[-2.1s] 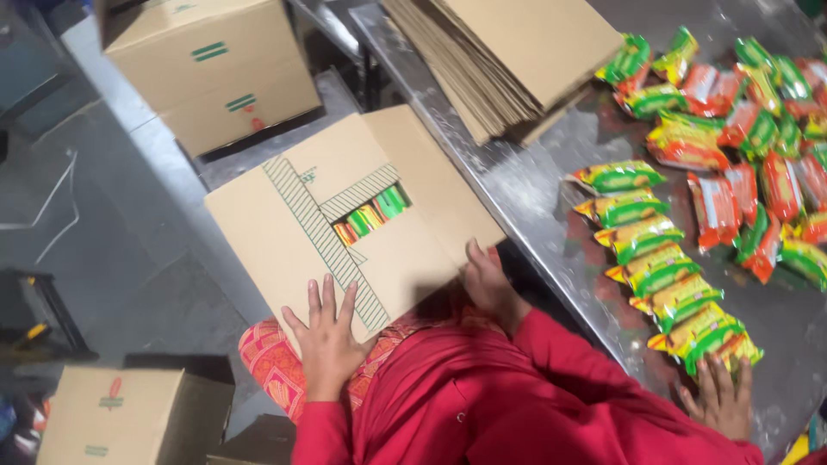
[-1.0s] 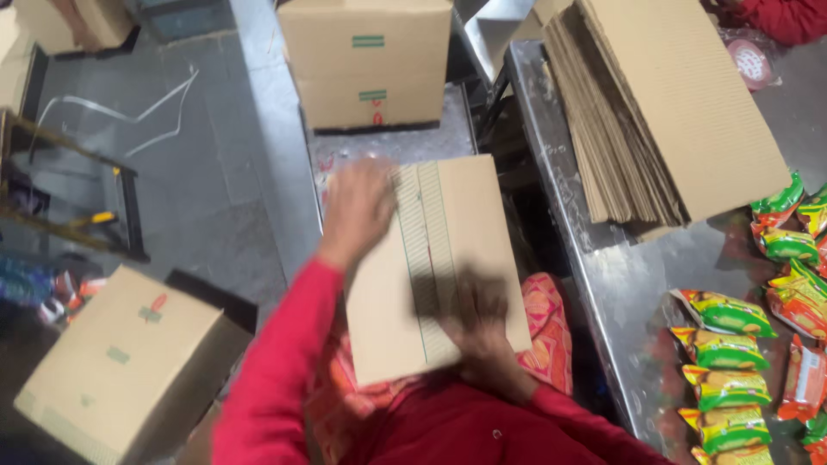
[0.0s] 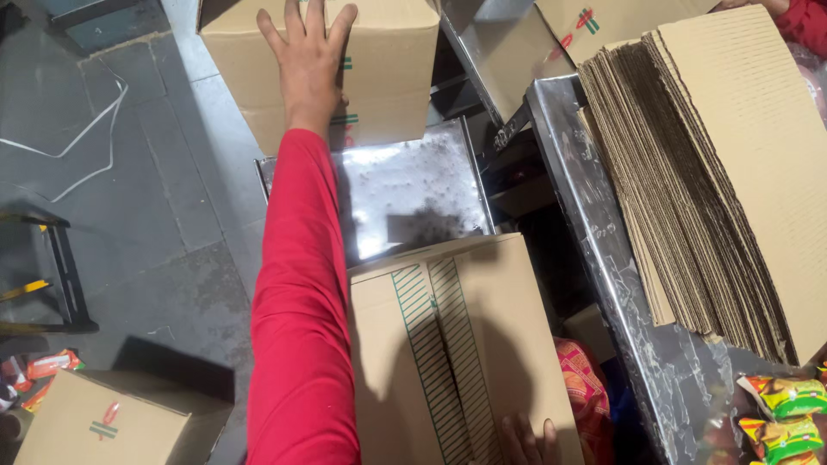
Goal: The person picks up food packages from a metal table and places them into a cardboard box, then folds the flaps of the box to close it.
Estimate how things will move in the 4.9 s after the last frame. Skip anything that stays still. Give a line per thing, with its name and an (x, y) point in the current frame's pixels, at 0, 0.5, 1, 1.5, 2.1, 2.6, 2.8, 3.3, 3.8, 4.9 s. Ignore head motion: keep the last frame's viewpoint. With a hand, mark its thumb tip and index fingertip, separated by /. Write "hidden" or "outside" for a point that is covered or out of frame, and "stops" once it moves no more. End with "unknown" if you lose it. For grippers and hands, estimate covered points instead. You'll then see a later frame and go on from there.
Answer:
filled cardboard box with green-striped flaps: (459, 355) (459, 355) (418, 327) (387, 260) (398, 177) (393, 185) (391, 176) (387, 175) (400, 169) (417, 174)
filled cardboard box with green and red logo: (326, 58) (331, 55) outside outside outside outside outside outside outside hidden
left hand: (340, 96)/(349, 6) (343, 79)/(357, 34) (326, 259)/(306, 214) (300, 389)/(290, 352) (233, 192)/(256, 181) (314, 235)/(230, 222) (351, 264)/(273, 257) (337, 247)/(263, 236) (306, 197)/(250, 140) outside
right hand: (480, 453)/(474, 436) (485, 456)/(474, 440) (445, 453)/(434, 399) (398, 403)/(406, 342) (373, 353)/(360, 292) (373, 342)/(357, 306) (361, 349)/(359, 297) (461, 139)/(500, 120) (466, 201)/(524, 170) (360, 269)/(378, 209)

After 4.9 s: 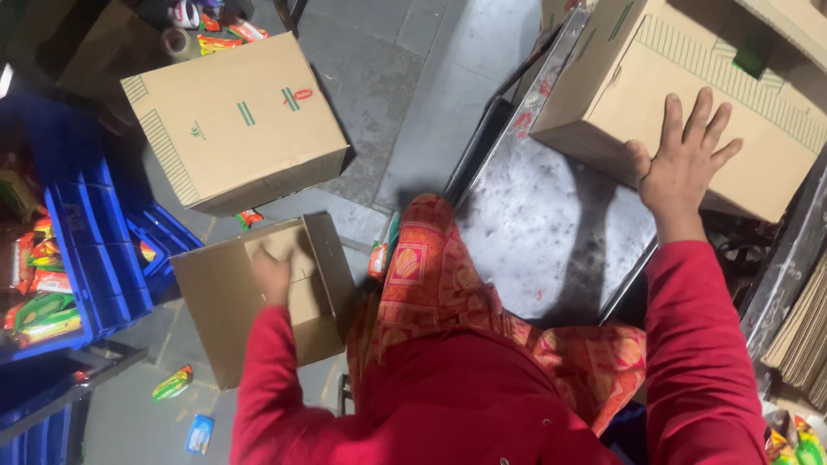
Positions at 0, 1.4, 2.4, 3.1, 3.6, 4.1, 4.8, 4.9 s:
filled cardboard box with green-striped flaps: (691, 103) (794, 82) stops
open cardboard box: (265, 297) outside outside outside outside outside outside outside
left hand: (294, 243)/(263, 238) outside outside (443, 464)/(456, 431) (481, 431)/(493, 396) (651, 447)/(697, 425) (529, 300)/(526, 235) (513, 276)/(520, 227)
right hand: (626, 139)/(669, 101) outside/(660, 395) outside (776, 380)/(730, 275) (638, 274)/(618, 210) (787, 395)/(814, 367) (737, 339)/(758, 305) (722, 330)/(743, 298)

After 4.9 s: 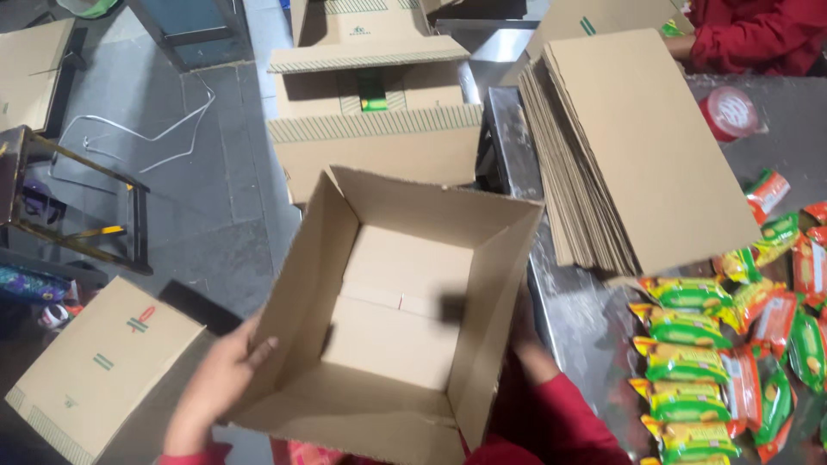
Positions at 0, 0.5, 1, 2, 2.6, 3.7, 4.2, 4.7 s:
open cardboard box: (388, 310) (384, 306) (392, 303) (401, 292) (396, 277) (390, 320) (389, 301) (384, 283)
left hand: (273, 342)/(271, 301) (270, 335)/(267, 299) (294, 378)/(284, 331) (344, 350)/(296, 316) (305, 357)/(309, 321) (357, 375)/(349, 341) (366, 413)/(371, 406) (503, 407)/(517, 368)
right hand: (497, 292)/(502, 260) (493, 277)/(492, 250) (495, 319)/(496, 273) (525, 319)/(525, 280) (511, 302)/(517, 273) outside/(414, 437) (429, 394)/(430, 386) (562, 441)/(580, 417)

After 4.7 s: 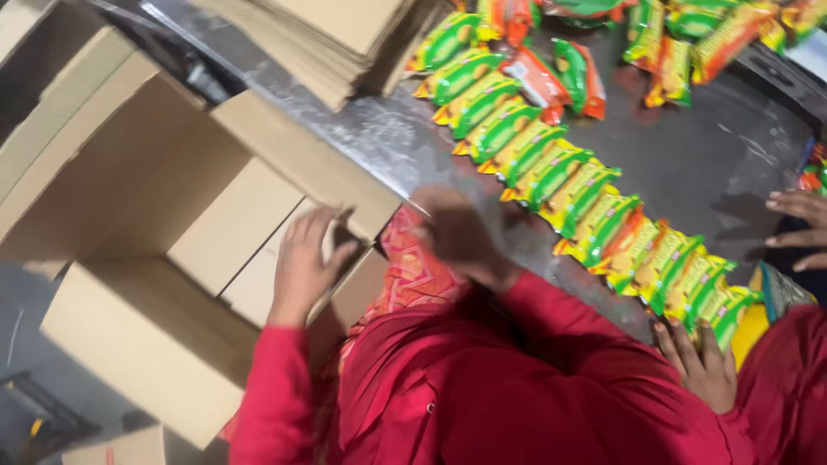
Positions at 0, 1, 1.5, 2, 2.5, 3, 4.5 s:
bunch of green and yellow biscuit packets: (494, 114) (476, 149) (457, 143) (435, 142) (259, 267) (292, 295) (275, 293)
bunch of green, yellow and orange biscuit packets: (597, 226) (597, 226) (597, 226) (597, 226) (597, 226) (597, 226) (526, 166)
left hand: (354, 246)/(334, 209) (458, 152)/(443, 99) (430, 189)/(430, 107) (416, 183)/(418, 101) (289, 299)/(230, 259) (295, 330)/(276, 289) (479, 170)/(473, 108)
right hand: (412, 228)/(409, 199) (494, 194)/(517, 132) (477, 197)/(481, 117) (469, 184)/(463, 113) (314, 269)/(270, 230) (323, 290)/(303, 279) (548, 212)/(583, 171)

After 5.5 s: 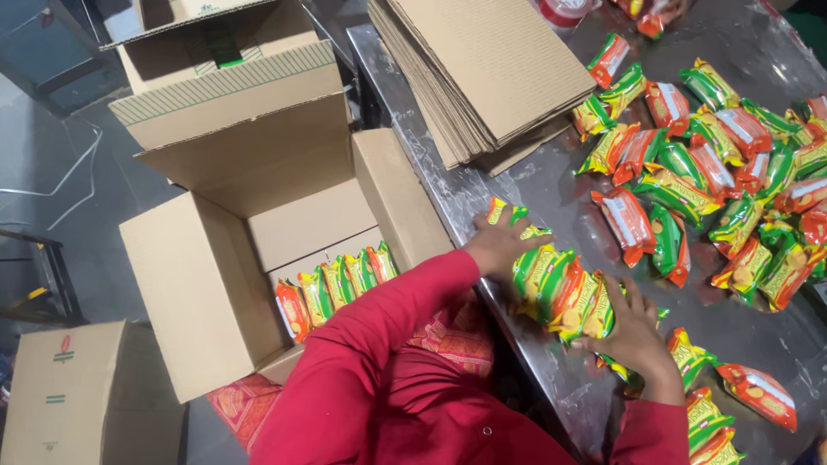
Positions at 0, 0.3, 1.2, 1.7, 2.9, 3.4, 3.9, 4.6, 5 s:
bunch of green, yellow and orange biscuit packets: (563, 291) (565, 285) (343, 302) (350, 304) (347, 307) (339, 318) (341, 308) (353, 299) (353, 299)
orange and green biscuit packet: hidden hidden hidden (366, 284) (334, 265) (330, 273) (330, 240) (605, 276) (618, 290)
bunch of green and yellow biscuit packets: (698, 407) (698, 407) (698, 407) (698, 407) (698, 407) (698, 407) (698, 407) (673, 371) (643, 366)
left hand: (514, 297)/(555, 236) (517, 303)/(548, 245) (340, 347)/(328, 297) (360, 307)/(349, 277) (378, 307)/(381, 296) (347, 317)/(350, 300) (330, 331)/(326, 292) (574, 304)/(596, 270) (595, 321)/(618, 283)
right hand: (574, 344)/(601, 271) (572, 338)/(602, 276) (365, 302)/(340, 287) (369, 304)/(354, 269) (378, 290)/(355, 278) (357, 271)/(337, 253) (330, 258)/(333, 225) (609, 289)/(635, 271) (629, 382)/(669, 343)

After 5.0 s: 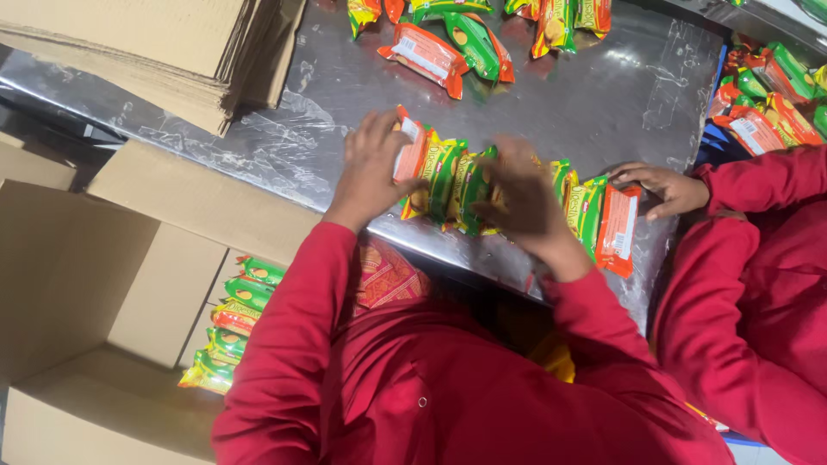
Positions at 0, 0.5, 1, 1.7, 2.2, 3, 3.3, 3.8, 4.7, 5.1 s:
orange and green biscuit packet: (408, 149) (360, 147) (280, 185) (171, 389) (184, 392) (190, 400) stops
bunch of green and yellow biscuit packets: (485, 187) (447, 189) (376, 191) (229, 328) stops
green and yellow biscuit packet: (585, 217) (585, 217) (585, 217) (585, 217) (585, 217) (585, 217) (410, 179) (319, 174) (327, 156) (315, 156)
orange, green and yellow biscuit packet: (618, 230) (618, 230) (618, 230) (618, 230) (618, 230) (540, 233) (493, 222) (400, 200) (358, 157) (355, 160)
left hand: (420, 186)/(410, 139) (410, 239)/(421, 151) (361, 221)/(348, 166) (248, 371)/(203, 337) (242, 368)/(209, 335) (337, 258)/(320, 216) (397, 233)/(378, 182) (340, 205)/(315, 176) (347, 198)/(352, 166) (403, 199)/(391, 158)
right hand: (472, 215)/(475, 159) (460, 235)/(468, 153) (402, 210)/(382, 154) (268, 324)/(215, 313) (271, 311)/(220, 307) (539, 176)/(574, 151) (440, 188)/(461, 158) (382, 174)/(395, 127) (371, 182)/(383, 135) (402, 93)/(403, 42)

